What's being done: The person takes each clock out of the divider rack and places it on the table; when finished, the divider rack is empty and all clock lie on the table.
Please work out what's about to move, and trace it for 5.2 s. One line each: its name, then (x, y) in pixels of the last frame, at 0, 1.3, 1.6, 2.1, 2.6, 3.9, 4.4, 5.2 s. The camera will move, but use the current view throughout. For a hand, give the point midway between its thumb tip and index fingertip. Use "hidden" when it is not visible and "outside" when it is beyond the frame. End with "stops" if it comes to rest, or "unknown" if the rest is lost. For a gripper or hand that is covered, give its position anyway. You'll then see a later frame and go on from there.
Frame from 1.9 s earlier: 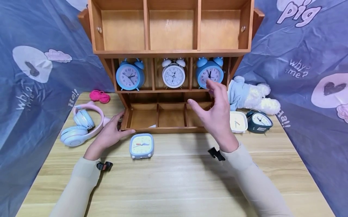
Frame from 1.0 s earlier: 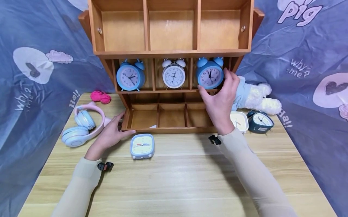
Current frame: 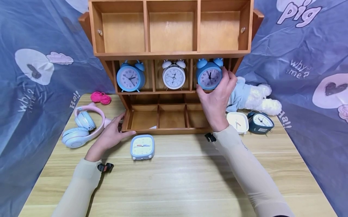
blue twin-bell alarm clock: (209, 76) (211, 76) (210, 76) (211, 76) (212, 80) (196, 115) (186, 130) (175, 147)
right hand: (215, 74) (216, 73) (215, 73) (216, 73) (217, 77) (200, 115) (188, 131) (177, 146)

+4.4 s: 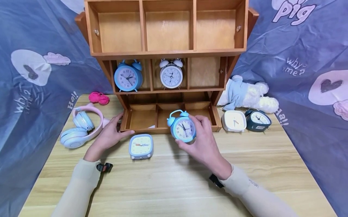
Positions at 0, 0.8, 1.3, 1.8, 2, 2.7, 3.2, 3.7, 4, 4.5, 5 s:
blue twin-bell alarm clock: (184, 129) (173, 145) (170, 148) stops
right hand: (186, 129) (176, 145) (173, 149) (172, 148) (172, 148) (172, 148) (172, 148) (171, 133) (172, 115) (174, 85) (175, 75)

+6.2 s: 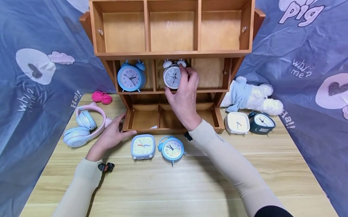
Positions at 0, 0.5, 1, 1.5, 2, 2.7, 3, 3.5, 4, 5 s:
white twin-bell alarm clock: (173, 76) (173, 77) (173, 76) (173, 76) (174, 77) (175, 79) (177, 80) (180, 85) (186, 95) (195, 119)
right hand: (176, 74) (176, 74) (177, 75) (177, 75) (177, 74) (178, 77) (180, 79) (182, 84) (189, 95) (199, 121)

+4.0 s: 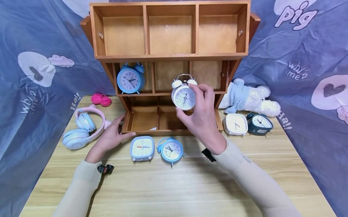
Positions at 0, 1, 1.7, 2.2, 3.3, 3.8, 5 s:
white twin-bell alarm clock: (184, 96) (195, 122) (198, 138) (198, 145) (196, 151) stops
right hand: (187, 96) (198, 122) (201, 138) (200, 146) (198, 151) (197, 150) (199, 148)

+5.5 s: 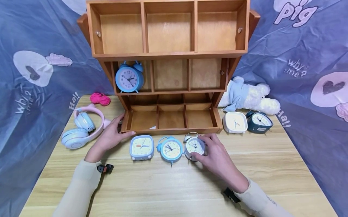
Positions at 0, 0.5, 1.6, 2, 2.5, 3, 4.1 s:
white twin-bell alarm clock: (195, 148) (186, 153) stops
right hand: (199, 146) (198, 141) (165, 108) (150, 94) (135, 80) (126, 79) (126, 74)

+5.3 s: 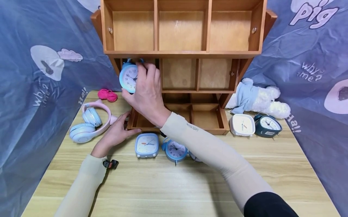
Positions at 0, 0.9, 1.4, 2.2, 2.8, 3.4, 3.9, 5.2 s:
blue twin-bell alarm clock: (130, 78) (138, 89) (145, 95) (155, 110) (171, 120) (190, 129) (207, 135) (227, 147)
right hand: (132, 75) (139, 87) (145, 93) (156, 108) (172, 119) (191, 128) (210, 135) (230, 147)

